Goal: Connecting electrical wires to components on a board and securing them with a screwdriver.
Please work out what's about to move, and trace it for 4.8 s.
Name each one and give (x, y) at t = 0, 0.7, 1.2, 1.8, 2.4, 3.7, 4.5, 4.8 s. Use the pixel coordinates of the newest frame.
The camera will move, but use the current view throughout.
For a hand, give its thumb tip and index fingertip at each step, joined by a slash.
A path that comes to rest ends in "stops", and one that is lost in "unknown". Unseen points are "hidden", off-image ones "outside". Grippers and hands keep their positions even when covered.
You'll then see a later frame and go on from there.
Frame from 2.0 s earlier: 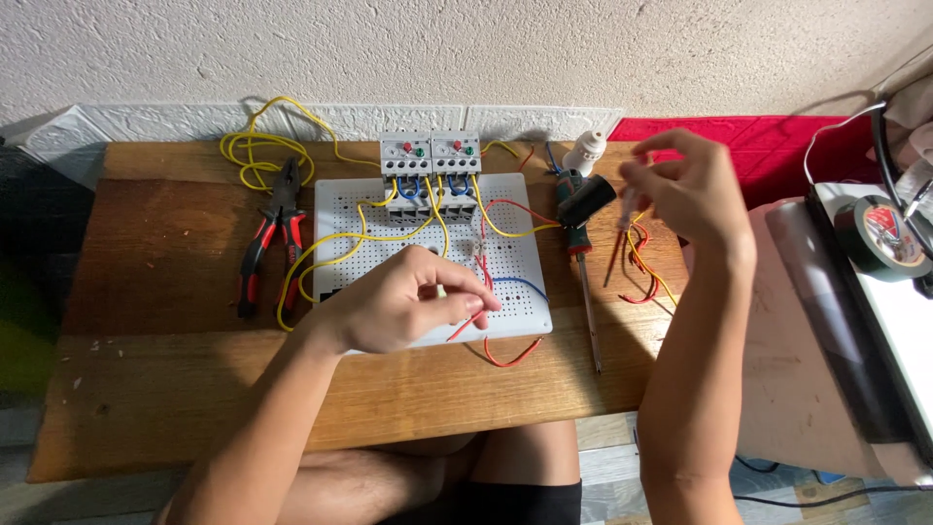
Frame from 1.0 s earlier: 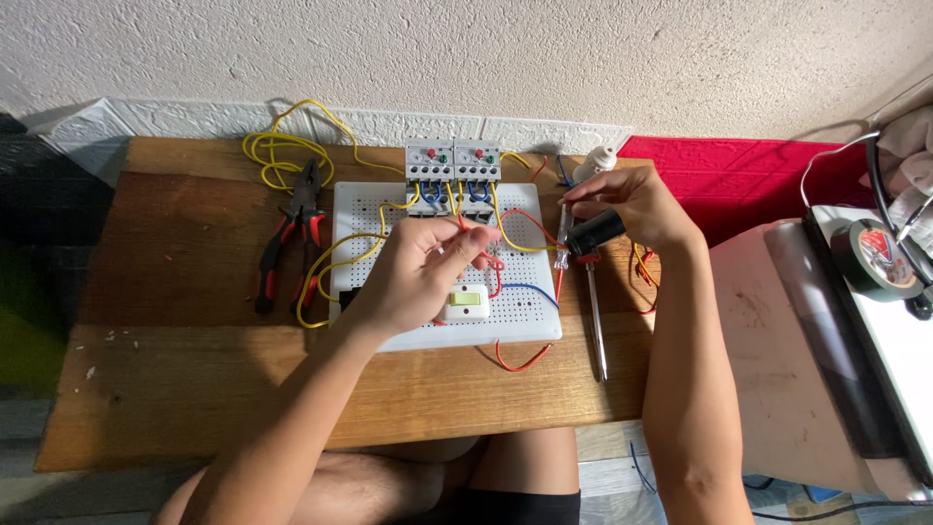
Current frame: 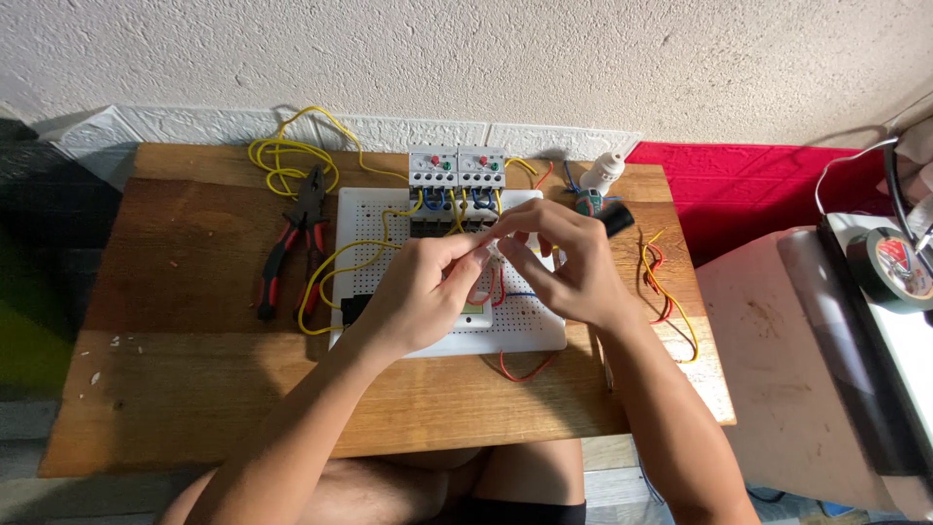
short red wire: (491, 277) (489, 274) (491, 272) (474, 284) (480, 287) (451, 265) (450, 269) (450, 261)
white lamp socket body: (598, 178) (598, 178) (598, 178) (598, 178) (598, 178) (482, 248) stops
white lamp socket cap: (611, 163) (611, 163) (611, 163) (611, 163) (611, 163) (510, 224) stops
left hand: (477, 251)/(492, 281) (476, 254)/(493, 260) (471, 250)/(487, 262) (474, 257)/(488, 264) (486, 262)/(493, 270) (492, 264)/(451, 269) (488, 262)/(445, 273) (490, 256)/(440, 272)
right hand: (502, 243)/(492, 233) (488, 240)/(486, 252) (491, 240)/(487, 248) (495, 255)/(487, 252) (514, 241)/(504, 249) (487, 253)/(505, 214) (491, 261)/(496, 222) (512, 267)/(495, 215)

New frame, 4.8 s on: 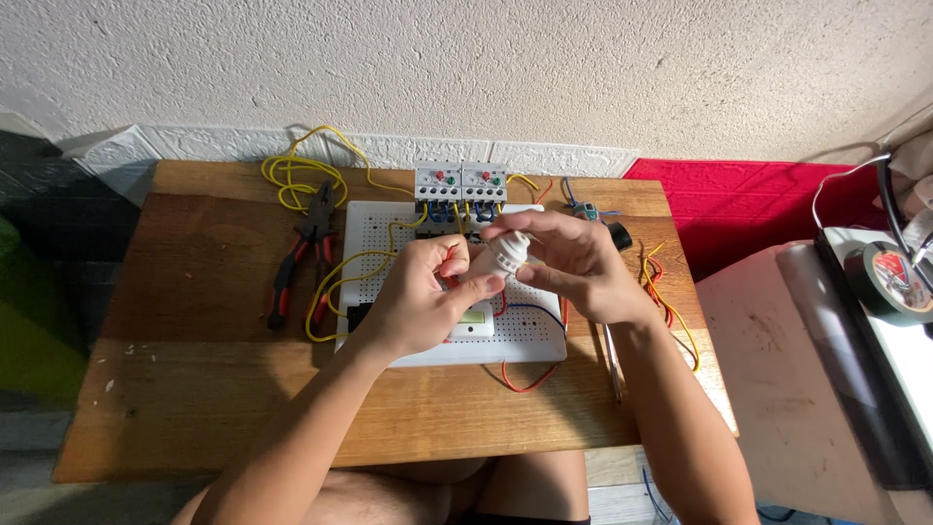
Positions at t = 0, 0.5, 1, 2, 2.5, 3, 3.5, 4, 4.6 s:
short red wire: (455, 273) (452, 264) (444, 268) (457, 280) (463, 285) (470, 286) (471, 282) (472, 278) (480, 271)
white lamp socket body: (491, 262) (493, 261) (489, 251) (489, 258) (474, 278) (482, 277) (490, 276) (499, 275) (441, 214)
white lamp socket cap: (513, 245) (510, 245) (501, 230) (555, 208) (502, 261) (494, 266) (499, 277) (541, 246) (535, 263)
left hand: (493, 269)/(445, 284) (495, 273)/(448, 289) (491, 260)/(444, 283) (492, 269)/(448, 290) (502, 287)/(491, 300) (500, 287)/(506, 261) (506, 301)/(493, 196) (514, 289)/(478, 189) (439, 220)/(392, 164)
right hand: (514, 279)/(499, 229) (513, 274)/(496, 207) (511, 253)/(508, 186) (546, 227)/(561, 183) (493, 295)/(517, 265) (486, 295)/(498, 260) (499, 303)/(506, 258) (548, 259)/(531, 228) (463, 320)/(460, 325)

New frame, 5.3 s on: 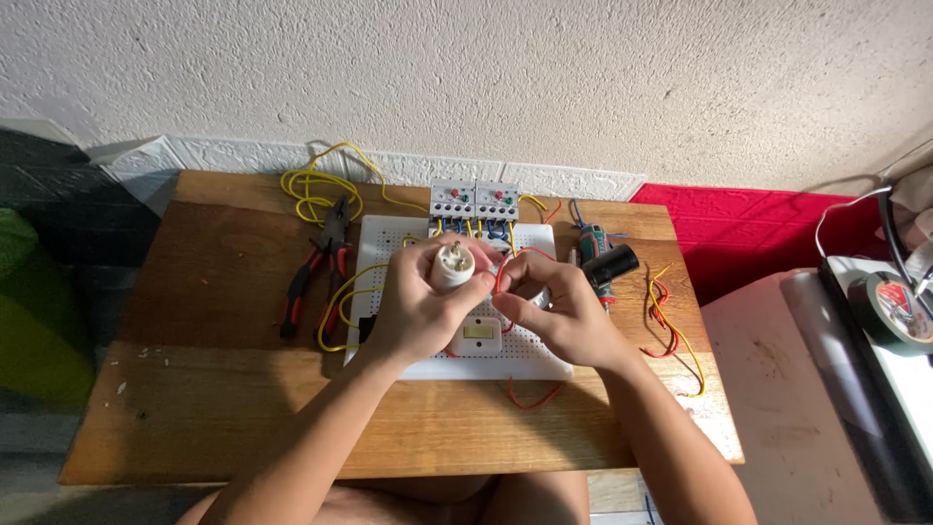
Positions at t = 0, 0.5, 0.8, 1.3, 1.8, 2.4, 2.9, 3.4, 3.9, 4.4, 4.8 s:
short red wire: (499, 277) (494, 264) (489, 281) (497, 276) (498, 272) (499, 285) (500, 300) (505, 302) (514, 273) (503, 278) (504, 294)
white lamp socket body: (452, 267) (451, 268) (443, 261) (456, 271) (454, 270) (455, 272) (457, 274) (464, 285) stops
white lamp socket cap: (536, 296) (532, 294) (533, 273) (533, 236) (530, 244) (514, 257) (512, 265) (523, 276) (527, 293) (532, 313) (532, 313)
left hand: (493, 278)/(494, 273) (488, 278)/(488, 269) (481, 267)/(480, 262) (488, 284)/(490, 279) (485, 282)/(487, 276) (485, 285)/(487, 278) (487, 282)/(481, 277) (491, 291)/(492, 289) (501, 288)/(487, 295) stops
right hand: (494, 302)/(492, 294) (490, 296)/(486, 288) (536, 270)/(504, 244) (540, 246)/(546, 197) (526, 263)/(551, 203) (510, 273)/(521, 230) (528, 254)/(510, 249) (517, 267)/(511, 262) (531, 256)/(523, 255) (506, 285)/(487, 262) (503, 265)/(489, 264)

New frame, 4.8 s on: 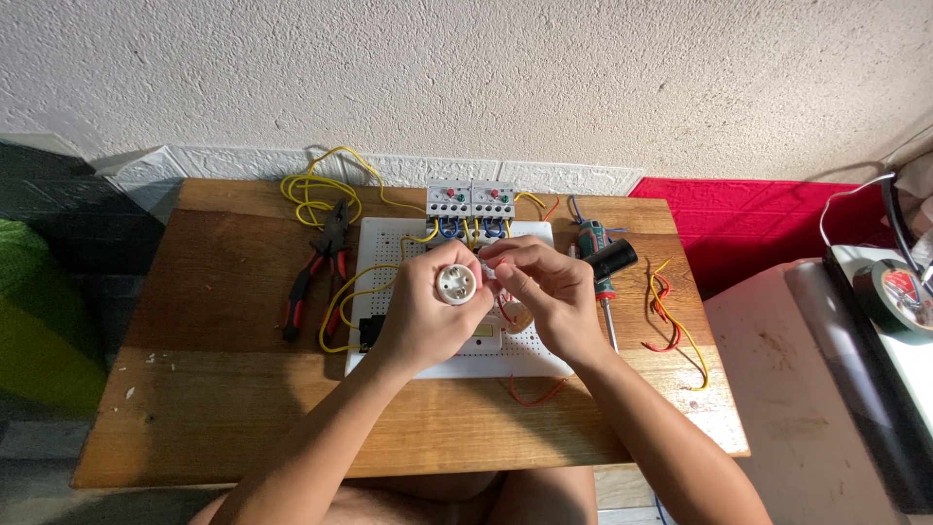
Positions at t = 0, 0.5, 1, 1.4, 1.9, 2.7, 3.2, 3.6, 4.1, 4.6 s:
short red wire: (500, 292) (505, 253) (505, 254) (500, 259) (498, 263) (498, 268) (497, 275) (490, 280) (485, 288) (486, 296)
white lamp socket body: (455, 284) (465, 254) (466, 256) (470, 264) (468, 269) (466, 273) (463, 274) (462, 278) (469, 282) (471, 289)
left hand: (483, 286)/(481, 292) (471, 276)/(477, 243) (476, 274)/(477, 237) (484, 277)/(481, 227) (487, 279)/(475, 230) (490, 284)/(477, 246) (487, 278)/(478, 251) (479, 288)/(475, 265) (501, 295)/(475, 273) (508, 306)/(473, 282)
right hand: (497, 263)/(484, 262) (511, 256)/(499, 255) (511, 259)/(501, 256) (507, 268)/(495, 272) (508, 268)/(495, 268) (504, 269)/(496, 269) (500, 276)/(497, 269) (492, 285)/(499, 277) (480, 299)/(492, 289) (481, 305)/(492, 295)

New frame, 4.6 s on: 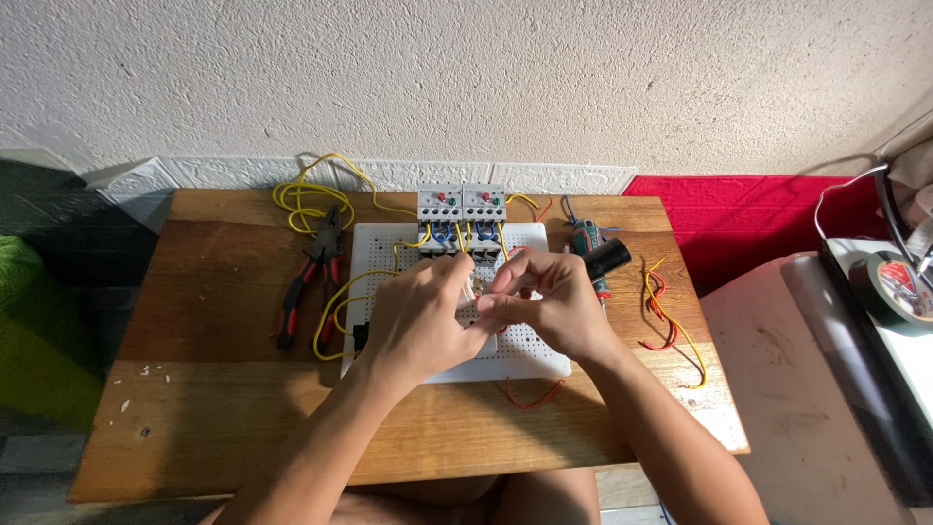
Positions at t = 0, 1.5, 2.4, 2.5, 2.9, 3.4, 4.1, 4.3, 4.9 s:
short red wire: (481, 296) (475, 287) (503, 320) (504, 322) (508, 324) (505, 327) (508, 331) stops
large screwdriver with green and red handle: (601, 296) (601, 296) (601, 296) (601, 296) (600, 296) (598, 297) (744, 255) (728, 250) (626, 256)
black cylindrical capacitor: (605, 258) (605, 258) (605, 258) (605, 258) (593, 270) stops
left hand: (503, 305)/(468, 283) (498, 288)/(471, 278) (491, 295)/(471, 309) (490, 294)/(472, 311) (491, 299)/(472, 311) (491, 306)/(472, 309) (497, 311)/(461, 306) stops
right hand: (476, 306)/(487, 295) (492, 291)/(496, 250) (614, 212)/(621, 203) (621, 223)/(623, 212) (585, 237)/(601, 221) (574, 247)/(597, 232) (861, 221)/(863, 168) (841, 248)/(856, 218) (731, 234)/(737, 204)

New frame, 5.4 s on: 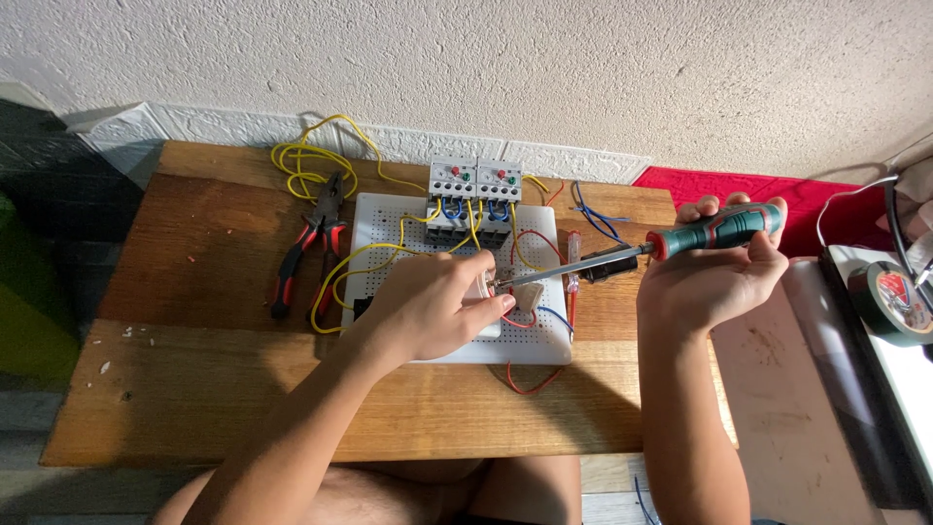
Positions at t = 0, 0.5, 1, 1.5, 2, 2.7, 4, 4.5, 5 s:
short red wire: (516, 322) (515, 324) (516, 324) (517, 325) (516, 326) (516, 325) (511, 307) (509, 293) (505, 283)
white lamp socket body: (483, 284) (482, 286) (483, 286) (482, 287) (483, 289) (483, 288) (476, 270) (468, 258) (463, 253)
large screwdriver with green and red handle: (652, 248) (654, 247) (649, 248) (650, 248) (650, 246) (650, 247) (658, 218) (618, 140) (614, 134)
left hand: (508, 304)/(471, 294) (508, 306)/(470, 295) (508, 306)/(470, 295) (508, 308)/(471, 298) (508, 310)/(471, 298) (510, 307)/(470, 297) (505, 285)/(472, 273) (496, 266)/(471, 259) (487, 255)/(464, 252)
right hand: (758, 236)/(763, 205) (761, 235)/(766, 205) (758, 237)/(765, 204) (759, 236)/(764, 205) (756, 236)/(762, 206) (758, 235)/(765, 205) (795, 183)/(844, 150) outside outside

